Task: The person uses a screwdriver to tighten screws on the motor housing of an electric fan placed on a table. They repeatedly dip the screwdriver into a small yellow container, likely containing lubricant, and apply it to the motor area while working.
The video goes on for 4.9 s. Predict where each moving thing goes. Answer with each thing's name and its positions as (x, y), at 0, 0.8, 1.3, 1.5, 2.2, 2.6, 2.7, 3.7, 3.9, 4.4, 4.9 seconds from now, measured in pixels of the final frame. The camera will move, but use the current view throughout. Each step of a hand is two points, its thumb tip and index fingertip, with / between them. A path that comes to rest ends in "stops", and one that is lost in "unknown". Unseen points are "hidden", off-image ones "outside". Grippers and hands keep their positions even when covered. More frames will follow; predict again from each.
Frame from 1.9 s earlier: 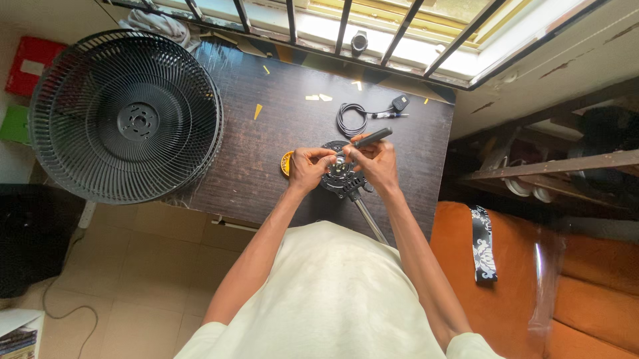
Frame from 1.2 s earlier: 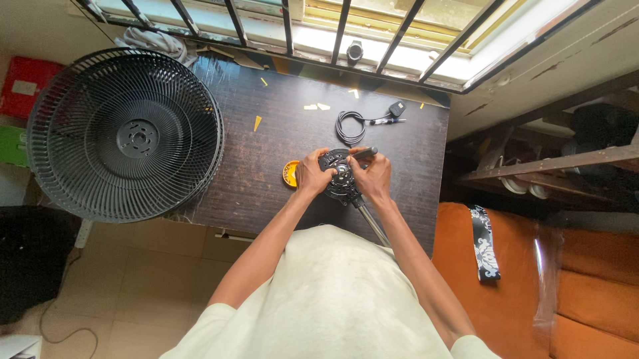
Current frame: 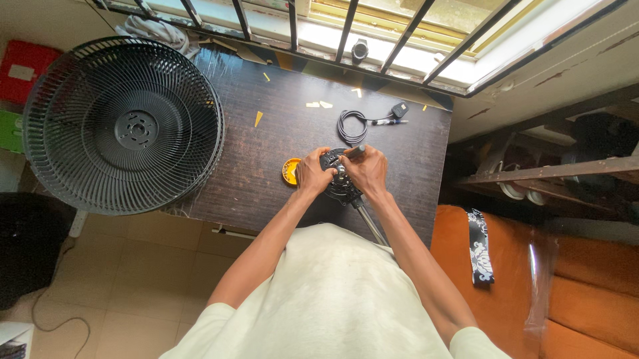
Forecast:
left hand: (335, 170)/(328, 148) (329, 160)/(336, 155) (333, 159)/(339, 154) (338, 166)/(340, 148) (340, 155)/(341, 126) (350, 155)/(345, 146) (348, 153)/(340, 146) (347, 155)/(343, 146) (342, 154)/(347, 142) (347, 157)/(342, 147) (329, 162)/(322, 141)
right hand: (342, 156)/(348, 153) (330, 159)/(348, 141) (348, 153)/(342, 145) (340, 148)/(351, 142) (352, 150)/(341, 142) (336, 142)/(354, 152) (337, 139)/(355, 152) (342, 139)/(358, 152) (350, 152)/(345, 136) (345, 148)/(351, 145) (343, 146)/(346, 142)

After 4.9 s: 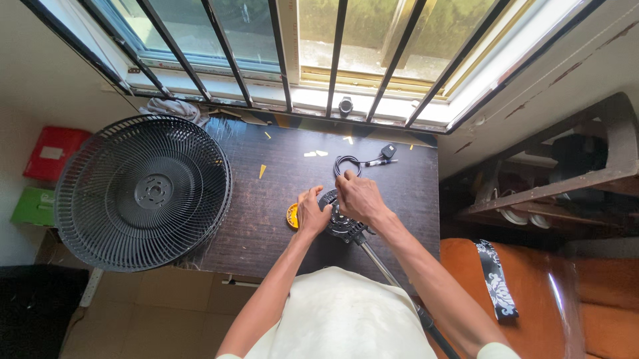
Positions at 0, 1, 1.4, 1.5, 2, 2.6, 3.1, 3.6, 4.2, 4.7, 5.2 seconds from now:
black-handled screwdriver: (343, 186) (334, 192) (333, 192) (332, 193) (337, 192) (339, 194) (345, 191) (333, 193) (331, 196) stops
left hand: (329, 206)/(320, 187) (334, 215)/(319, 192) (335, 215)/(320, 192) (335, 215)/(319, 192) (335, 214)/(320, 192) (335, 214)/(320, 192) (305, 213)/(303, 215) (292, 232)/(290, 230) (292, 226)/(288, 221) (282, 219)/(282, 216) (282, 223)/(283, 218)
right hand: (339, 189)/(341, 186) (340, 206)/(333, 193) (335, 201)/(334, 187) (332, 201)/(334, 188) (340, 202)/(334, 184) (341, 199)/(338, 182) (338, 196)/(339, 190) (324, 194)/(328, 191) (323, 199)/(325, 196) stops

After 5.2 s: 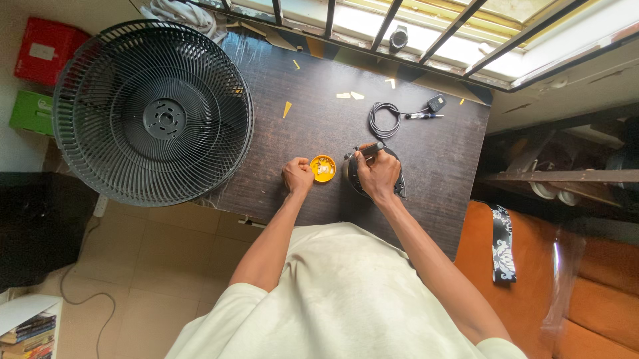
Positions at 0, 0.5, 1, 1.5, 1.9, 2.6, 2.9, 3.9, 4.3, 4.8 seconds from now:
black-handled screwdriver: (367, 151) (367, 151) (365, 152) (365, 154) (384, 149) (427, 167) (432, 170) (447, 178) stops
left hand: (304, 167)/(306, 161) (308, 168)/(308, 164) (318, 162)/(314, 160) (320, 160)/(316, 159) (321, 158)/(317, 156) (368, 165)/(369, 162) (385, 160)/(382, 159) (385, 170)/(392, 170) stops
right hand: (358, 152)/(362, 150) (358, 152)/(362, 150) (354, 153)/(359, 150) (354, 156)/(359, 153) (373, 149)/(371, 146) (426, 164)/(417, 164) (432, 167)/(423, 166) (445, 174)/(437, 172) stops

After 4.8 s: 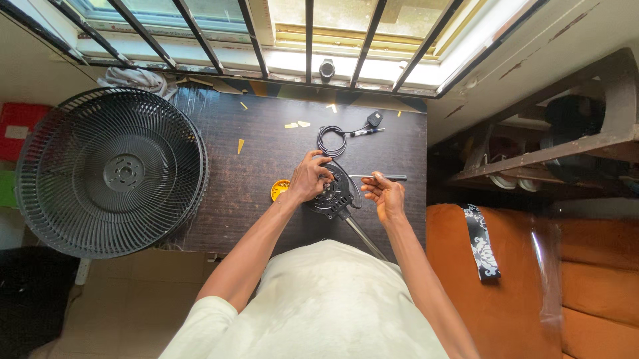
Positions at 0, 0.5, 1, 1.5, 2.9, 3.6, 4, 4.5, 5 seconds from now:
black-handled screwdriver: (380, 177) (376, 178) (352, 174) (350, 173) (345, 169) (346, 167) (341, 166) stops
left hand: (326, 182)/(331, 179) (329, 181)/(330, 177) (329, 179)/(320, 163) (329, 180)/(319, 161) (332, 157)/(332, 153) (338, 166)/(329, 134) (334, 164)/(328, 134) (324, 174)/(335, 157) (338, 171)/(339, 162)
right hand: (378, 174)/(372, 175) (373, 176)/(367, 176) (344, 177)/(346, 171) (342, 177)/(343, 172) (331, 174)/(345, 173) (352, 170)/(352, 148) (336, 171)/(337, 164) (333, 156)/(352, 179) (340, 166)/(347, 153)

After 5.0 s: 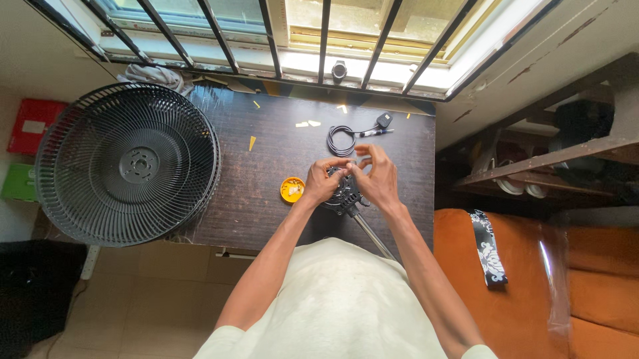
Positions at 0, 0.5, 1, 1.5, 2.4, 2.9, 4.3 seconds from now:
left hand: (348, 170)/(350, 162) (344, 178)/(345, 163) (324, 172)/(332, 163) (319, 186)/(319, 177) (320, 187)/(318, 181) (319, 187)/(317, 181) (334, 186)/(335, 182)
right hand: (352, 164)/(358, 152) (345, 167)/(357, 169) (350, 155)/(361, 172) (344, 158)/(346, 144) (355, 177)/(344, 151) (338, 170)/(345, 156) (350, 177)/(341, 153)

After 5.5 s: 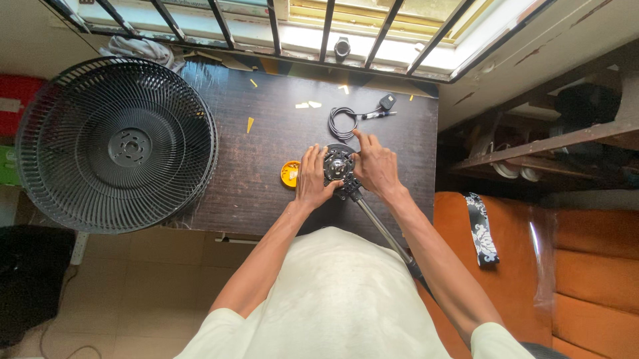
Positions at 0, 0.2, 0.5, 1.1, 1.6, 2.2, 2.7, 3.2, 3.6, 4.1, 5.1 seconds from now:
black-handled screwdriver: (356, 153) (357, 151) (350, 153) (355, 154) (372, 152) (371, 153) (361, 158) (356, 158) stops
small round yellow container: (293, 174) (293, 174) (293, 174) (293, 174) (293, 174) (293, 174) (293, 174) (296, 174) (295, 175) (296, 178) (301, 186)
left hand: (340, 184)/(324, 148) (341, 188)/(321, 147) (339, 192)/(320, 147) (340, 192)/(321, 148) (348, 191)/(320, 149) (312, 209)/(305, 202) (291, 193)/(288, 194) (287, 182)/(283, 181) (287, 184)/(282, 182) (288, 181)/(284, 178) (302, 183)/(290, 170)
right hand: (355, 156)/(356, 130) (354, 150)/(359, 129) (348, 153)/(354, 131) (348, 149)/(362, 133) (361, 154)/(363, 152) (372, 148)/(368, 148) (358, 154)/(357, 152) (353, 155)/(353, 153) stops

